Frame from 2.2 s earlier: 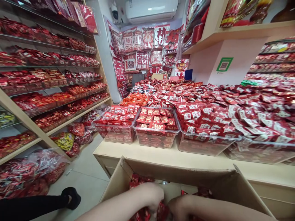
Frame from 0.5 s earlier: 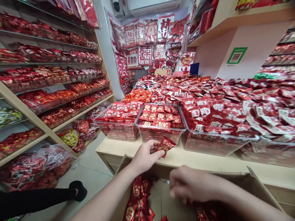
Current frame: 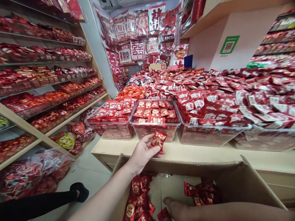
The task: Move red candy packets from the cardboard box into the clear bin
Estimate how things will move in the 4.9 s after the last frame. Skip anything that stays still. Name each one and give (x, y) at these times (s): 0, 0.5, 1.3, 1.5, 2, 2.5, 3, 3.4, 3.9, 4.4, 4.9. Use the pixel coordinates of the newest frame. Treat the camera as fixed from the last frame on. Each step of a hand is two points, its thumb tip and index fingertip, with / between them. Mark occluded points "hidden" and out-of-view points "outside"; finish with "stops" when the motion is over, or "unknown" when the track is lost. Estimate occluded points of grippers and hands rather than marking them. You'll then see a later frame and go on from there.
red candy packet: (159, 141) (152, 148) (149, 145) (147, 144) (150, 143) (152, 147) (154, 148) (152, 146) (153, 146) (150, 148) (152, 146)
red candy packet: (164, 215) (164, 184) (164, 143) (162, 143) (156, 119) (138, 121) (139, 120) hidden hidden hidden hidden
red candy packet: hidden hidden (165, 203) (165, 203) (165, 203) (165, 203) (165, 203) (165, 203) (163, 202) (165, 181) (167, 154)
left hand: (162, 147)/(159, 136) (160, 150)/(161, 150) (163, 146)/(164, 140) (160, 144)/(162, 141) (157, 142)/(158, 145) (162, 148)/(160, 149) (163, 149)/(161, 148) (160, 146)/(160, 149) (163, 148)/(162, 150) (159, 148)/(159, 146) (163, 149)/(164, 145)

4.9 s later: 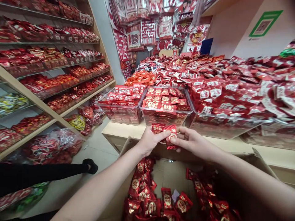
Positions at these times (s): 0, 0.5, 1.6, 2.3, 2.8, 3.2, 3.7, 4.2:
red candy packet: (158, 129) (159, 139) (151, 126) (146, 123) (148, 125) stops
red candy packet: (171, 137) (166, 133) (166, 135) (166, 119) (169, 90) (174, 97) hidden hidden
left hand: (169, 132)/(169, 130) (164, 124)/(172, 133) (164, 128)/(163, 123) (155, 122)/(152, 124) (157, 126)/(153, 129) (156, 126)/(154, 129) (157, 125)/(155, 127) (157, 126)/(156, 127)
right hand: (169, 141)/(167, 136) (172, 138)/(168, 133) (171, 136)/(170, 130) (176, 127)/(177, 128) (173, 91)/(176, 93) (182, 98)/(181, 102) (178, 98)/(175, 98) (181, 95)/(177, 98)

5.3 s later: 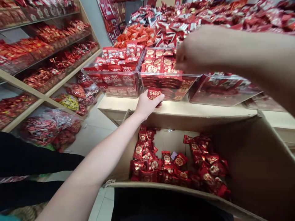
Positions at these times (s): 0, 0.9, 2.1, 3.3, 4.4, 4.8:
red candy packet: (154, 95) (159, 99) (162, 105) (169, 112) (157, 100) (157, 94)
red candy packet: hidden (159, 131) (184, 106) (184, 110) (160, 52) hidden
red candy packet: hidden (158, 137) (172, 109) (176, 123) (164, 109) (166, 101)
left hand: (165, 95)/(160, 95) (168, 98)/(168, 100) (174, 101)/(176, 95) (182, 119)/(185, 106) (170, 103)/(167, 96) (163, 89)/(166, 89)
right hand: (169, 78)/(180, 86) (163, 134)/(164, 134) (191, 99)/(181, 92) (188, 99)/(186, 104) (159, 56)/(158, 57) (170, 105)/(170, 103)

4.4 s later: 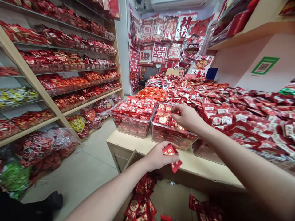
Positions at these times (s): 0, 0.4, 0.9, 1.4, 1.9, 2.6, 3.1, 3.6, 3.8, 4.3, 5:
red candy packet: (169, 150) (169, 145) (175, 156) (171, 152) (164, 119) (160, 112) (184, 144) (206, 120) (213, 114) (201, 111) hidden
red candy packet: (175, 163) (177, 155) (186, 160) (188, 155) (189, 122) (180, 123) (202, 124) (202, 124) hidden hidden hidden
left hand: (181, 158)/(177, 148) (175, 144)/(177, 141) (187, 165)/(181, 145) (184, 158)/(179, 147) (167, 121)/(169, 110) (164, 119)/(166, 107) (182, 143)/(183, 135) (185, 148)/(187, 146) (191, 128)/(194, 127) (189, 123)/(191, 119) (190, 122)/(191, 118)
right hand: (173, 117)/(172, 117) (180, 159)/(180, 156) (185, 157)/(180, 150) (190, 151)/(190, 153) (193, 122)/(193, 119) (186, 122)/(184, 123) (195, 139)/(192, 141) (219, 118)/(215, 115) (225, 115)/(221, 112) (208, 109)/(204, 108) (203, 111)/(198, 111)

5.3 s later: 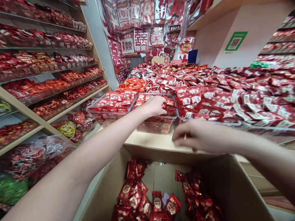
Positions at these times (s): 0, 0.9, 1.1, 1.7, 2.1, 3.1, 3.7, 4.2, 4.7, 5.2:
red candy packet: hidden hidden (153, 158) (159, 146) (155, 144) (137, 99) hidden hidden hidden hidden
red candy packet: hidden hidden hidden hidden hidden hidden hidden hidden (153, 171) (156, 141)
left hand: (166, 112)/(165, 106) (166, 126)/(171, 122) (151, 139)/(156, 135) (155, 144)/(153, 138) (155, 146)/(152, 136) (139, 103)/(135, 102) (139, 97)/(136, 97) (159, 196)/(163, 183) (158, 164)/(165, 157) (159, 143)/(162, 136)

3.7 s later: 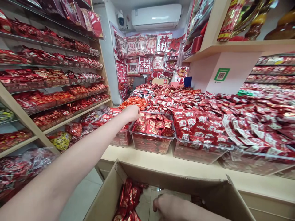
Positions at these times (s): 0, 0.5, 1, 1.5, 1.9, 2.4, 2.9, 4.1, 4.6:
red candy packet: hidden hidden (152, 197) (156, 162) (157, 162) (155, 159) (159, 159) (159, 159) (159, 156)
left hand: (141, 117)/(139, 116) outside/(162, 214) (158, 189)/(165, 181) (159, 164)/(161, 157) (157, 161)/(162, 158) (153, 159)/(155, 147) (156, 160)/(157, 151) (153, 159)/(153, 146) (153, 158)/(154, 163)

